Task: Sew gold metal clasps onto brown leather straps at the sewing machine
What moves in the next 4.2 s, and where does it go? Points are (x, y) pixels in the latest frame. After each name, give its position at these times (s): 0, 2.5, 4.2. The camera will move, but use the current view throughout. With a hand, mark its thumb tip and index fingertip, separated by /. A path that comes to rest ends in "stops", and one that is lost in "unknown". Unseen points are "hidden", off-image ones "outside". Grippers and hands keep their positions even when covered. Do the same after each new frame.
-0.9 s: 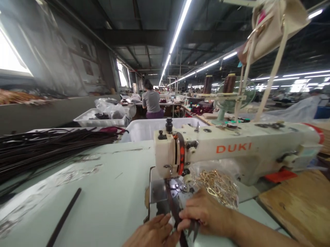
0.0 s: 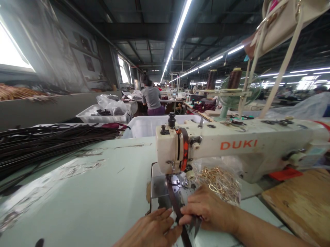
brown leather strap: (177, 211) (178, 209) (171, 198)
metal thread snips: (195, 225) (195, 222) (190, 220)
left hand: (173, 236)/(179, 227) (177, 239)/(180, 231) (172, 197)/(172, 200)
right hand: (183, 226)/(187, 218) (182, 223)/(188, 218) (181, 214)/(182, 214)

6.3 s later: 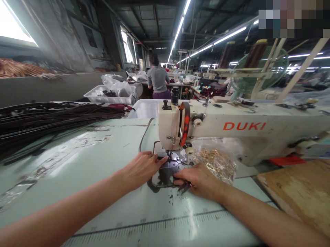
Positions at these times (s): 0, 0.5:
brown leather strap: (144, 136) (142, 172)

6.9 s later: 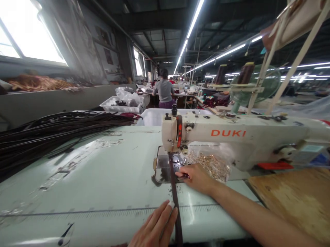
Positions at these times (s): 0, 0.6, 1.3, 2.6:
brown leather strap: (175, 198) (174, 193) (174, 193) (171, 167)
left hand: (159, 222)/(177, 212) (168, 224)/(176, 207) (170, 225)/(175, 206) (169, 175)/(174, 176)
right hand: (178, 174)/(186, 180) (178, 174)/(187, 180) (178, 173)/(186, 180) (180, 168)/(181, 167)

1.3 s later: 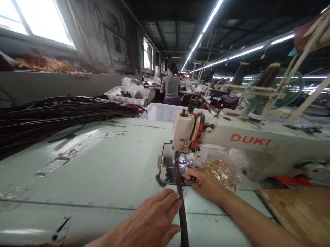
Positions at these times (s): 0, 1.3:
brown leather strap: (181, 198) (178, 167)
left hand: (175, 233)/(183, 213) (176, 176)/(181, 179)
right hand: (185, 176)/(193, 184) (187, 170)/(188, 168)

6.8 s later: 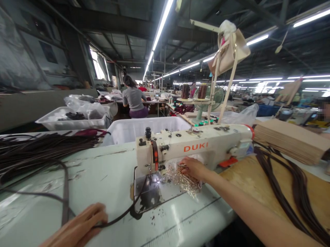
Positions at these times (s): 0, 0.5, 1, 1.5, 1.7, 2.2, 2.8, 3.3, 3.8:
metal thread snips: (183, 167) (178, 180) (169, 204) (173, 205) (173, 207) (171, 210) (157, 228) (144, 225) (150, 224)
gold metal clasp: hidden hidden (160, 202) (161, 205) (159, 206) (155, 211) (142, 235) (135, 228) (132, 228)
right hand: (184, 171)/(181, 166) (183, 162)/(185, 164) (161, 204)/(160, 209) (162, 204)/(163, 208) (161, 205)/(164, 210) (159, 208)/(158, 213) (145, 234)/(153, 246) (133, 231)/(136, 237) (133, 234)/(138, 238)

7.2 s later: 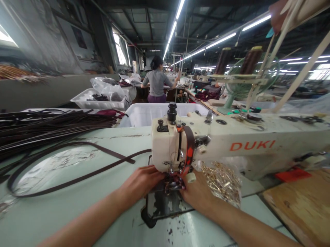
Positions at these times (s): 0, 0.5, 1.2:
brown leather strap: (10, 187) (6, 189) outside
metal thread snips: (176, 185) (176, 210) hidden
gold metal clasp: (168, 187) (171, 184) (175, 180)
left hand: (162, 179)/(168, 178) (161, 174)/(164, 177) (158, 182)/(161, 181)
right hand: (180, 180)/(174, 177) (172, 197)/(170, 188) (185, 180)/(179, 178)

